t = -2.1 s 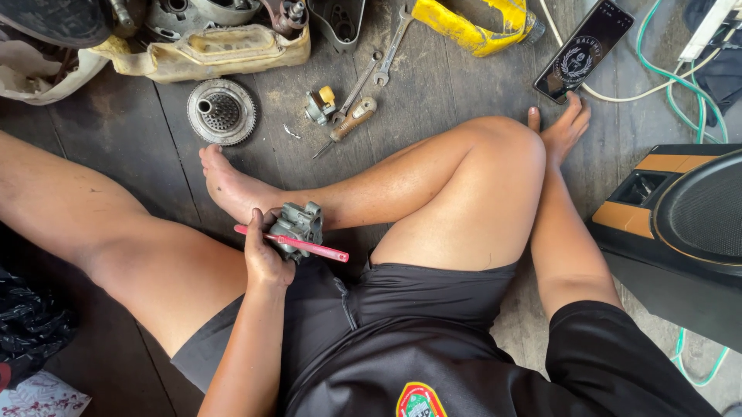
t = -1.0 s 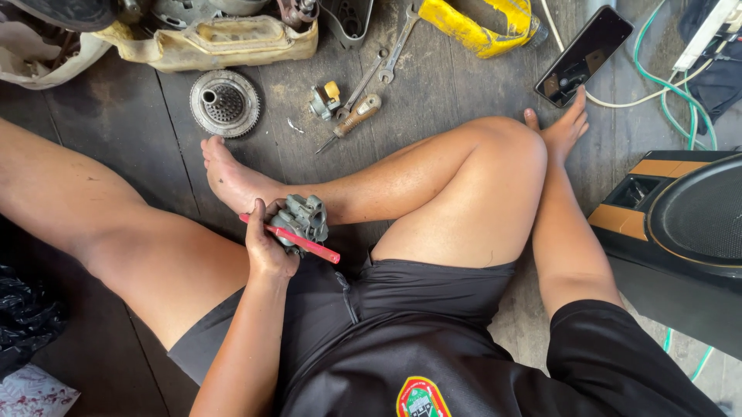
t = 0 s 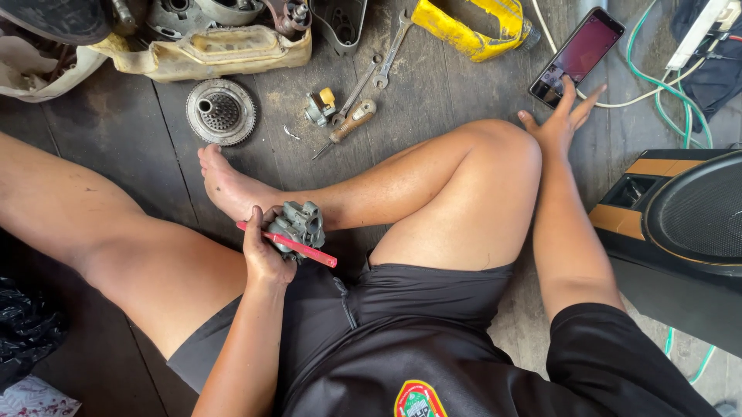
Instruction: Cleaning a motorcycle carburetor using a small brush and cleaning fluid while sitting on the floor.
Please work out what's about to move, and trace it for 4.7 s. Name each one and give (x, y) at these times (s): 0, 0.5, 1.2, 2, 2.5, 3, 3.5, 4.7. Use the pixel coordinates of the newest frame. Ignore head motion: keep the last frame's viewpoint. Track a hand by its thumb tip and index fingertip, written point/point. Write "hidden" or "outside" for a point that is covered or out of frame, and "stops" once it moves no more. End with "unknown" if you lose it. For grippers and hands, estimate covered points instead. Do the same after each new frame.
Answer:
right hand: (523, 120)/(564, 76) (522, 118)/(577, 88) (522, 119)/(563, 99) (515, 112)/(557, 86) (510, 112)/(551, 91) (509, 116)/(551, 91) (520, 116)/(564, 81) (513, 104)/(555, 69)

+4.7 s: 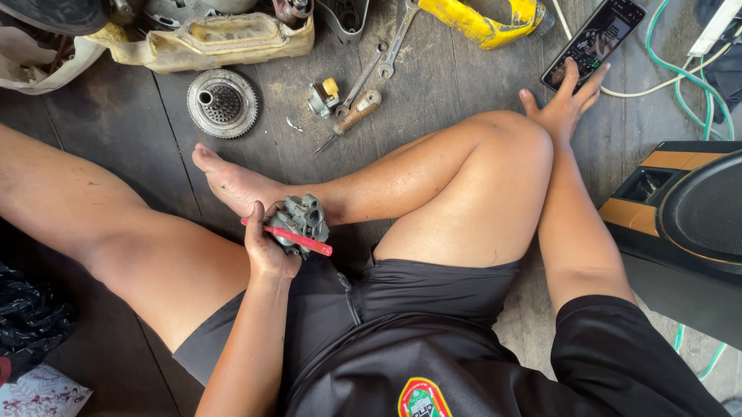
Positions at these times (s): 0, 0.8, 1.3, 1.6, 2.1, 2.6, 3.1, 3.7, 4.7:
right hand: (524, 94)/(569, 57) (525, 95)/(572, 76) (540, 101)/(589, 78) (526, 91)/(575, 65) (534, 94)/(575, 69) (535, 89)/(577, 73) (532, 87)/(576, 66) (534, 85)/(576, 67) (578, 87)/(586, 92)

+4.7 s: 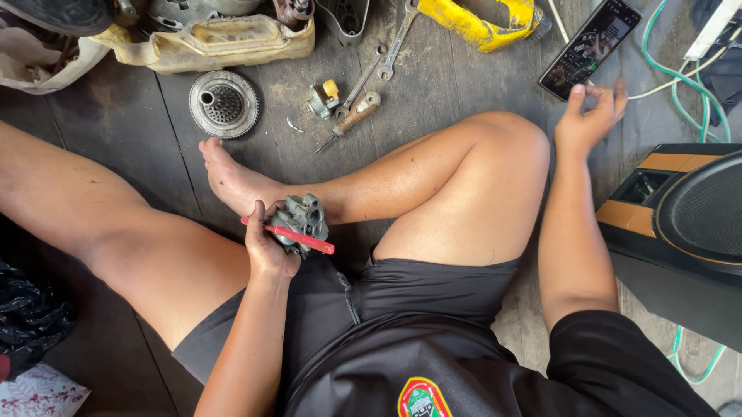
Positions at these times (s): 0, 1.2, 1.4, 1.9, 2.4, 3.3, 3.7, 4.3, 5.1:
grey metal carburetor: (299, 221) (301, 232) (306, 230) (310, 223) (297, 224) (338, 240) (325, 256) (326, 261) (388, 395)
red-pink toothbrush: (289, 234) (295, 246) (303, 245) (304, 242) (299, 239) (324, 266) (308, 285) (331, 292) (466, 296)
left hand: (253, 204)/(283, 203) (255, 213)/(286, 212) (263, 213)/(293, 213) (276, 212)/(296, 212) (251, 208)/(278, 208) (294, 216)/(328, 210) (279, 229)/(309, 227) (286, 257)/(305, 244) (378, 416)/(368, 371)
right hand: (577, 90)/(585, 94) (602, 105)/(614, 88) (402, 229)/(399, 198) (333, 280)/(324, 238) (548, 115)/(556, 80) (558, 82)/(592, 53) (552, 73)/(581, 55) (404, 335)/(396, 280) (483, 359)/(473, 340)

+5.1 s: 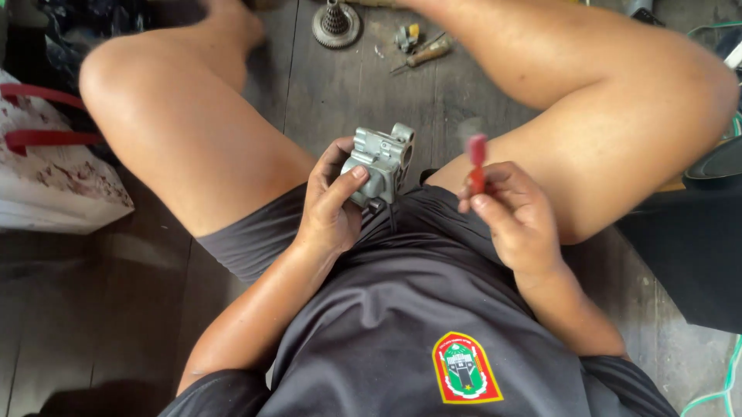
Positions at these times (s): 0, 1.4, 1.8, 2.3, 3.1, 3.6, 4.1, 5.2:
grey metal carburetor: (379, 166) (299, 38) outside outside outside outside outside outside
red-pink toothbrush: (478, 177) (414, 40) outside (352, 3) outside outside outside outside
left hand: (365, 167)/(369, 144) (259, 11)/(289, 9) outside outside outside outside outside outside
right hand: (477, 200)/(474, 182) (381, 14)/(380, 19) outside outside outside outside (480, 67)/(463, 98) outside

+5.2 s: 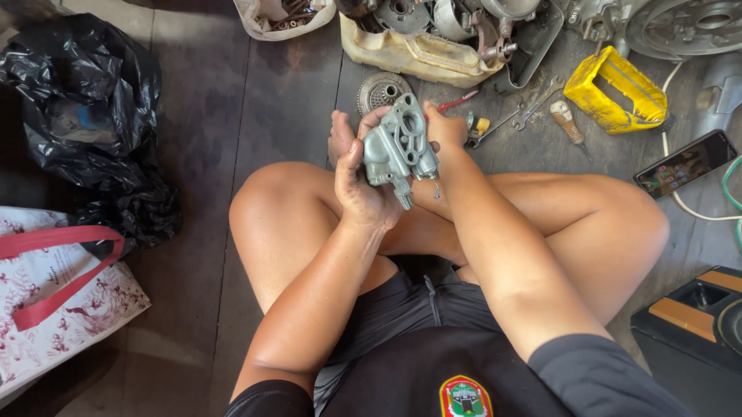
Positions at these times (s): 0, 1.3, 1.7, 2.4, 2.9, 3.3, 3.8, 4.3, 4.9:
grey metal carburetor: (399, 148) (392, 164) (396, 168) (398, 169) (410, 174) (427, 182) (433, 177) (443, 197) (448, 204)
red-pink toothbrush: (444, 107) (457, 190) (478, 164) (584, 141) (540, 136) (505, 132) (494, 160) (486, 190) (481, 191)
left hand: (348, 141)/(368, 95) (369, 139)/(383, 127) (368, 143)/(385, 136) (367, 150)/(393, 127) (385, 156)/(412, 136) (409, 160)/(435, 144) (423, 161)/(424, 126) (432, 177)/(454, 149) (411, 196)/(459, 160)
right hand: (424, 103)/(436, 124) (459, 178)/(478, 180) (482, 163)/(496, 170) (579, 135)/(560, 147) unknown

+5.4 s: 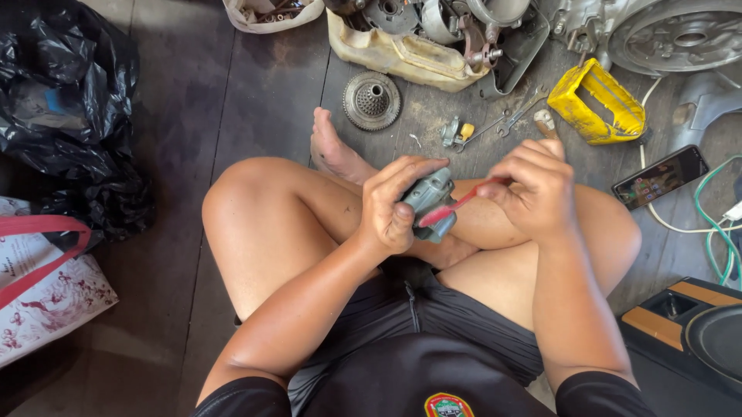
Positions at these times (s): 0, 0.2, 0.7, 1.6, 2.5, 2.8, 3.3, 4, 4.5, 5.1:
grey metal carburetor: (430, 204) (428, 209) (432, 207) (421, 197) (416, 204) (403, 195) (409, 193) (404, 181) (409, 183) (414, 192)
red-pink toothbrush: (466, 198) (521, 158) (490, 176) (506, 155) (480, 180) (481, 163) (455, 193) (469, 184) (476, 182) (469, 180)
left hand: (404, 211)/(442, 162) (410, 227)/(442, 164) (419, 238)/(438, 150) (414, 196)/(405, 121) (388, 183)/(413, 117) (356, 157)/(398, 112) (371, 161)/(407, 115) (390, 159)/(402, 128) (400, 173)/(411, 140) (405, 176)/(422, 146)
right hand: (483, 178)/(499, 174) (518, 156)/(531, 157) (494, 164)/(510, 171) (507, 153)/(525, 162) (482, 171)/(504, 170) (487, 156)/(502, 162) (462, 181)/(473, 178) (475, 174)/(487, 175) stops

